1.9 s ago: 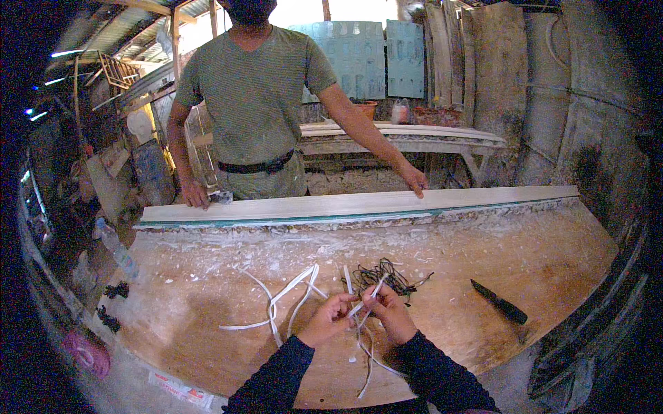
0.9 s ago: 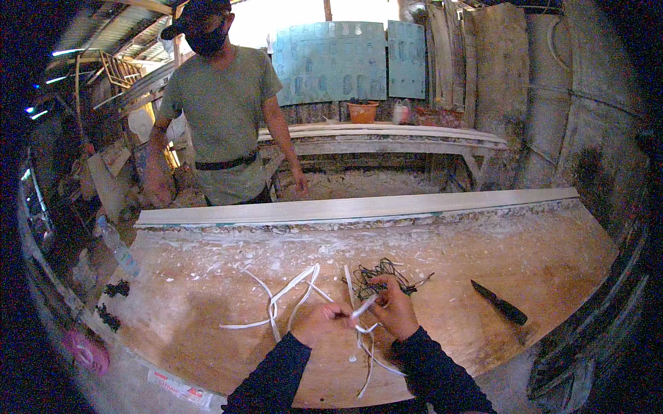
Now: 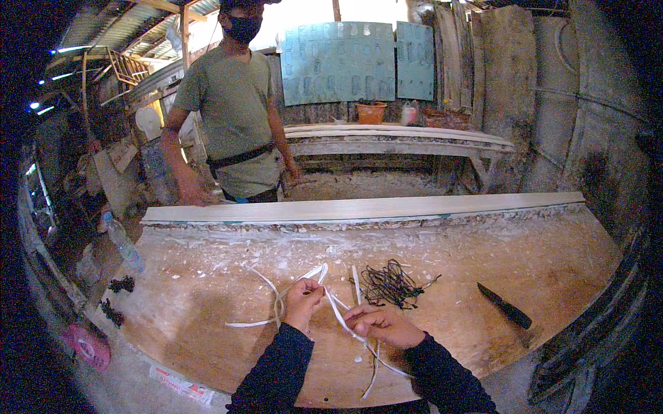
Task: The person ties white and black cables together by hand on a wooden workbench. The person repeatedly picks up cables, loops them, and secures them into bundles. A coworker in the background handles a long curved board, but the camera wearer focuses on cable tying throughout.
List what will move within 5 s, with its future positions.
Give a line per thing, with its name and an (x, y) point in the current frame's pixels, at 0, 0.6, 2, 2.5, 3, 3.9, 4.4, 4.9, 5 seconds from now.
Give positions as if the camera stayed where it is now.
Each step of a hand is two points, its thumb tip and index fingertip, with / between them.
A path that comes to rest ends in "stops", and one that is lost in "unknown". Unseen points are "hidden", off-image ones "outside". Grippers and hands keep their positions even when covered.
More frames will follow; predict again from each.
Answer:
white cable strip, tied in a loop: (338, 314) (360, 306) (340, 312) (374, 312) (370, 293) (343, 311) (373, 310) (370, 296) (360, 296)
left hand: (324, 289)/(320, 291) (347, 313)/(346, 310) (334, 295)/(333, 293) (363, 336)/(366, 331) (347, 306)/(346, 307) (333, 296)/(331, 296) (366, 330)/(366, 329) (349, 305)/(346, 306) (335, 293)/(332, 295)
right hand: (357, 334)/(351, 330) (370, 320)/(371, 316) (356, 334)/(351, 331) (388, 295)/(390, 294) (389, 290)/(389, 280) (358, 334)/(351, 328) (385, 299)/(390, 296) (389, 292)/(390, 286) (377, 305)/(377, 298)

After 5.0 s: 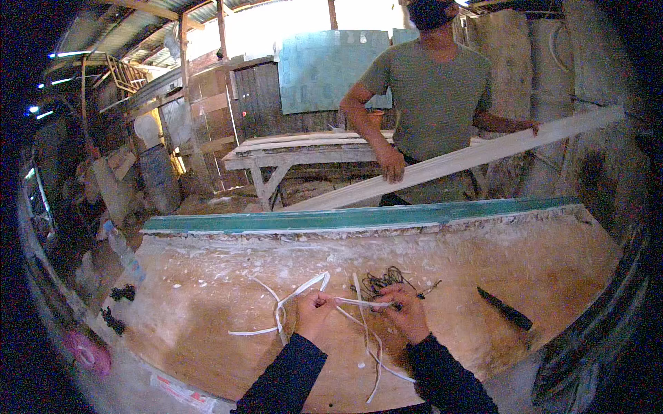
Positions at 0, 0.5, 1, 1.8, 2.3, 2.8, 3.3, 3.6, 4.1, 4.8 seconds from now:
white cable strip, tied in a loop: (362, 303) (339, 321) (382, 318) (333, 322) (348, 316) (387, 315) (381, 311) (351, 304) (337, 314) (401, 292)
left hand: (337, 301)/(333, 302) (335, 302)/(333, 303) (374, 339)/(377, 337) (327, 299)/(324, 299) (340, 307)/(337, 305) (381, 348)/(380, 346) (369, 338)/(368, 338) (327, 299)/(327, 301) (318, 291)/(316, 295) (351, 325)/(354, 319)
right hand: (378, 312)/(378, 305) (351, 343)/(349, 341) (387, 299)/(394, 294) (347, 348)/(342, 344) (362, 331)/(364, 328) (390, 297)/(394, 292) (390, 297)/(390, 291) (376, 311)/(377, 312) (354, 338)/(352, 337) (396, 299)/(400, 294)

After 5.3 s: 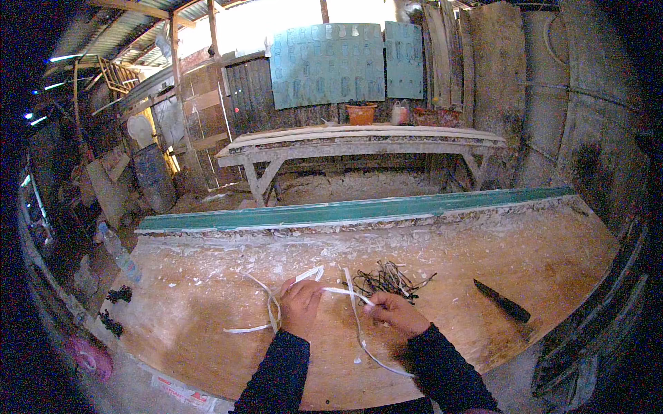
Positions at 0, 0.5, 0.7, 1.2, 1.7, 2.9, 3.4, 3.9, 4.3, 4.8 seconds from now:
white cable strip: (345, 292) (367, 276) (376, 276) (349, 265) (365, 270) (354, 270) (338, 275) (326, 279) (321, 281) (317, 282)
left hand: (320, 291)/(321, 287) (313, 291)/(316, 284) (321, 295)/(324, 290) (327, 302)/(326, 298) (351, 312)/(353, 305) (351, 306)/(352, 306) (351, 308)/(352, 307) (345, 302)/(347, 303) (350, 305)/(350, 306) (345, 301)/(345, 300)
right hand: (368, 307)/(369, 313) (429, 266)/(421, 272) (436, 264)/(426, 258) (418, 275)/(414, 265) (362, 307)/(360, 306) (361, 305)/(359, 307) (355, 314)/(353, 314) (356, 322)/(350, 316) (363, 305)/(362, 305) (357, 312)/(355, 309)

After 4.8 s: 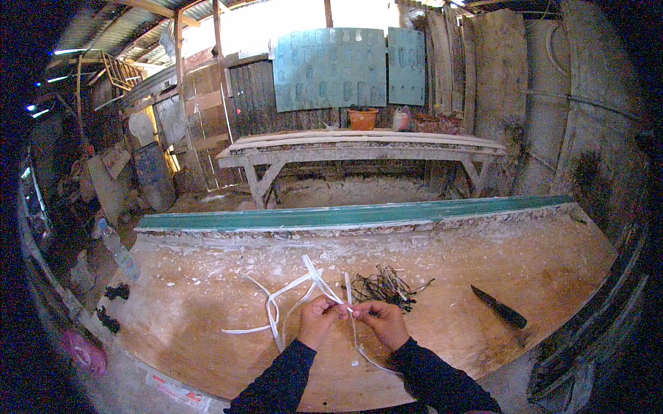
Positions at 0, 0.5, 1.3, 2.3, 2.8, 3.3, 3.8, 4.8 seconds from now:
white cable strip: (323, 284) (343, 281) (377, 294) (370, 301) (370, 302) (362, 312) stops
left hand: (344, 304)/(344, 303) (349, 311)/(344, 308) (351, 315)/(344, 304) stops

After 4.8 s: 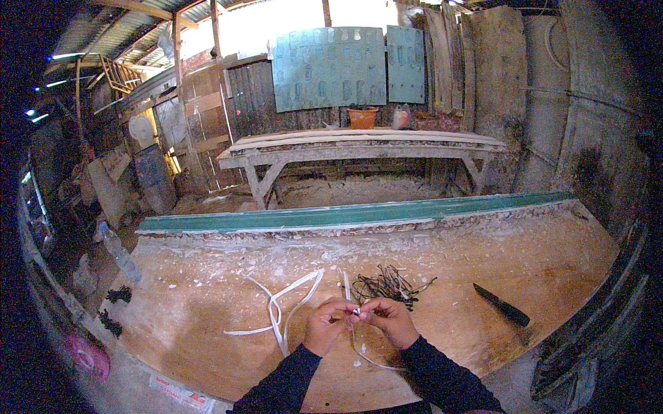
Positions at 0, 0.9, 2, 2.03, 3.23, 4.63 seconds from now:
white cable strip: (359, 313) (356, 313) (376, 311) (376, 311) (373, 302) (375, 311)
left hand: (355, 316)/(354, 309) (343, 306)/(343, 306) (370, 341)/(370, 312) (371, 342)/(372, 313) (353, 309)/(349, 314) (358, 332)/(356, 331)
right hand: (362, 316)/(361, 314) (359, 318)/(364, 310) (382, 298)/(395, 281) (383, 297)/(397, 281) (397, 285)/(394, 287) (390, 294)/(393, 284)

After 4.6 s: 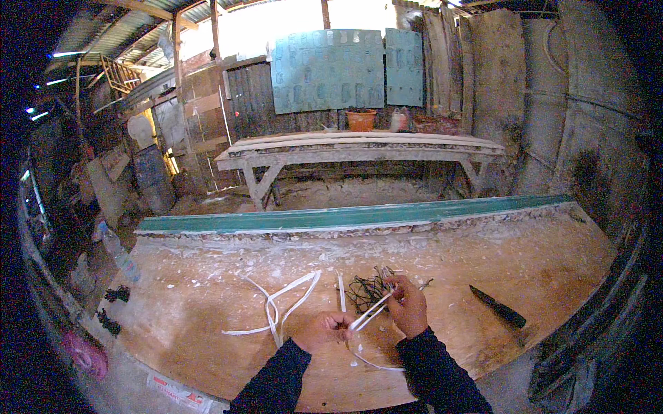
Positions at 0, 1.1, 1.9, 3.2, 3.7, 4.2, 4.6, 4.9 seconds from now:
white cable strip: (372, 312) (358, 307) (350, 299) (348, 304) (350, 311) (368, 303) (333, 319) (347, 313)
left hand: (355, 332)/(353, 332) (342, 314)/(340, 315) (325, 300)/(323, 301) (324, 297)/(320, 297) (332, 312)/(334, 307) (346, 315)/(342, 318) (320, 298)/(316, 300) (332, 309)/(332, 305)
right hand: (386, 295)/(389, 285) (368, 321)/(372, 319) (376, 303)/(375, 302) (373, 313)/(372, 310) (365, 327)/(367, 323) (388, 292)/(389, 285) (355, 337)/(347, 336) (364, 329)/(359, 326)

